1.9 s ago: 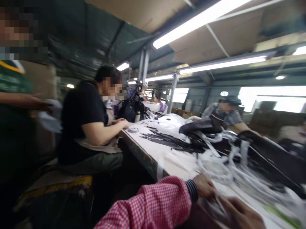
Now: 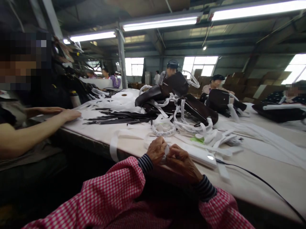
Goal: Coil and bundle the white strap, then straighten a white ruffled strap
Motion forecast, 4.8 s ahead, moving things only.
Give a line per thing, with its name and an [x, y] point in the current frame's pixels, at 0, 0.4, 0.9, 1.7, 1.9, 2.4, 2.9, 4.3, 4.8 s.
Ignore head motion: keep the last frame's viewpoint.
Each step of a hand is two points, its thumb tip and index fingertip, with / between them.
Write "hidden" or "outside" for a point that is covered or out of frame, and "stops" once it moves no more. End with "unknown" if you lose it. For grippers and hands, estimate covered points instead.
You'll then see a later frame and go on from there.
coiled white-wrapped strap with metal clasp: [165, 153] [166, 150] [162, 149] [160, 147] [162, 147] [160, 146] [161, 151] [168, 167] [164, 161]
left hand: [164, 143]/[163, 147] [165, 142]/[164, 146] [163, 164]/[166, 155] [161, 155]/[162, 154] [162, 154]/[164, 156] [162, 160]/[166, 161] [152, 153]/[156, 151] [169, 163]/[170, 157] [169, 156]/[165, 152]
right hand: [166, 158]/[170, 162] [166, 154]/[170, 161] [166, 155]/[168, 159] [163, 145]/[164, 152] [164, 145]/[166, 151] [162, 150]/[167, 158] [166, 154]/[165, 152] [178, 162]/[174, 162] [176, 159]/[176, 160]

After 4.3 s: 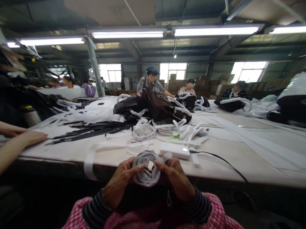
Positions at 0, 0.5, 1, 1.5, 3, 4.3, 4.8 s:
coiled white-wrapped strap with metal clasp: [147, 169] [144, 164] [149, 151] [146, 152] [146, 160] stops
short white wrapping strip: hidden hidden hidden [169, 122] [145, 153] [144, 156] [145, 156]
left hand: [147, 164]/[149, 159] [148, 158]/[145, 155] [152, 145]/[152, 143] [144, 147]/[143, 143] [145, 153]/[142, 148] [144, 155]/[145, 154] [144, 158]/[146, 156]
right hand: [155, 161]/[153, 163] [155, 159]/[156, 160] [166, 141]/[166, 139] [166, 119]/[164, 117] [151, 158]/[150, 160] [152, 153]/[148, 157] [154, 154]/[149, 156]

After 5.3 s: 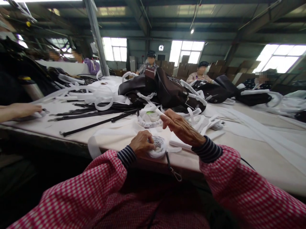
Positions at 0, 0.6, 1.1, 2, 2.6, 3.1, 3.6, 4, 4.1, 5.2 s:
coiled white-wrapped strap with metal clasp: [156, 147] [156, 145] [155, 140] [155, 145] [156, 142] [154, 146] [153, 149] stops
short white wrapping strip: [163, 116] [169, 148] [159, 158] [147, 144] [156, 114] [151, 121] [145, 133] [142, 139] [141, 141] [143, 142]
left hand: [155, 147]/[153, 147] [152, 143]/[154, 141] [152, 141]/[153, 138] [155, 141]/[158, 139] [153, 144]/[155, 141] [154, 144]/[156, 140] [157, 143]/[157, 135] [153, 143]/[152, 140] [151, 144]/[151, 139] [149, 141]/[148, 142]
right hand: [161, 116]/[163, 126] [160, 121]/[160, 131] [157, 134]/[161, 137] [160, 138]/[156, 126] [165, 128]/[165, 134] [159, 136]/[156, 136] [160, 137]/[155, 138] [157, 135]/[154, 135] [155, 135]/[152, 134] [153, 140]/[151, 140]

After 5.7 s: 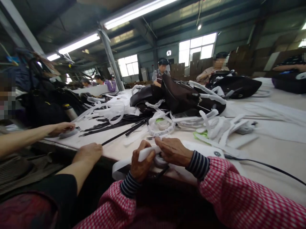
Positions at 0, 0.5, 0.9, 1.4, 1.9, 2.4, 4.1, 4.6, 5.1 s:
short white wrapping strip: [148, 152] [151, 153] [150, 146] [150, 154] [171, 163] [172, 161] stops
right hand: [163, 152]/[158, 146] [168, 155]/[161, 151] [167, 155]/[161, 149] [168, 157]/[163, 153] [164, 157]/[163, 153] [165, 155]/[164, 150] unknown

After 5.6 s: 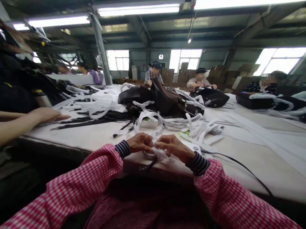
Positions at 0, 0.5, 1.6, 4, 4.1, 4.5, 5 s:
right hand: [155, 145]/[157, 148] [163, 149]/[161, 150] [161, 146]/[157, 141] [155, 145]/[158, 146] [155, 144]/[158, 146] [157, 145]/[157, 147] [158, 145]/[158, 145]

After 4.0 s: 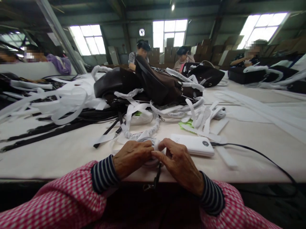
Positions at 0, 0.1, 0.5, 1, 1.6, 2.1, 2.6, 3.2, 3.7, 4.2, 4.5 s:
right hand: [154, 152]/[158, 152] [154, 150]/[158, 151] [157, 150]/[157, 153] [157, 148]/[158, 149] [152, 146]/[148, 138] [156, 148]/[151, 151] [156, 150]/[151, 148] [150, 151]/[145, 150] [151, 149]/[146, 142] [150, 152]/[143, 139] [156, 153]/[146, 149]

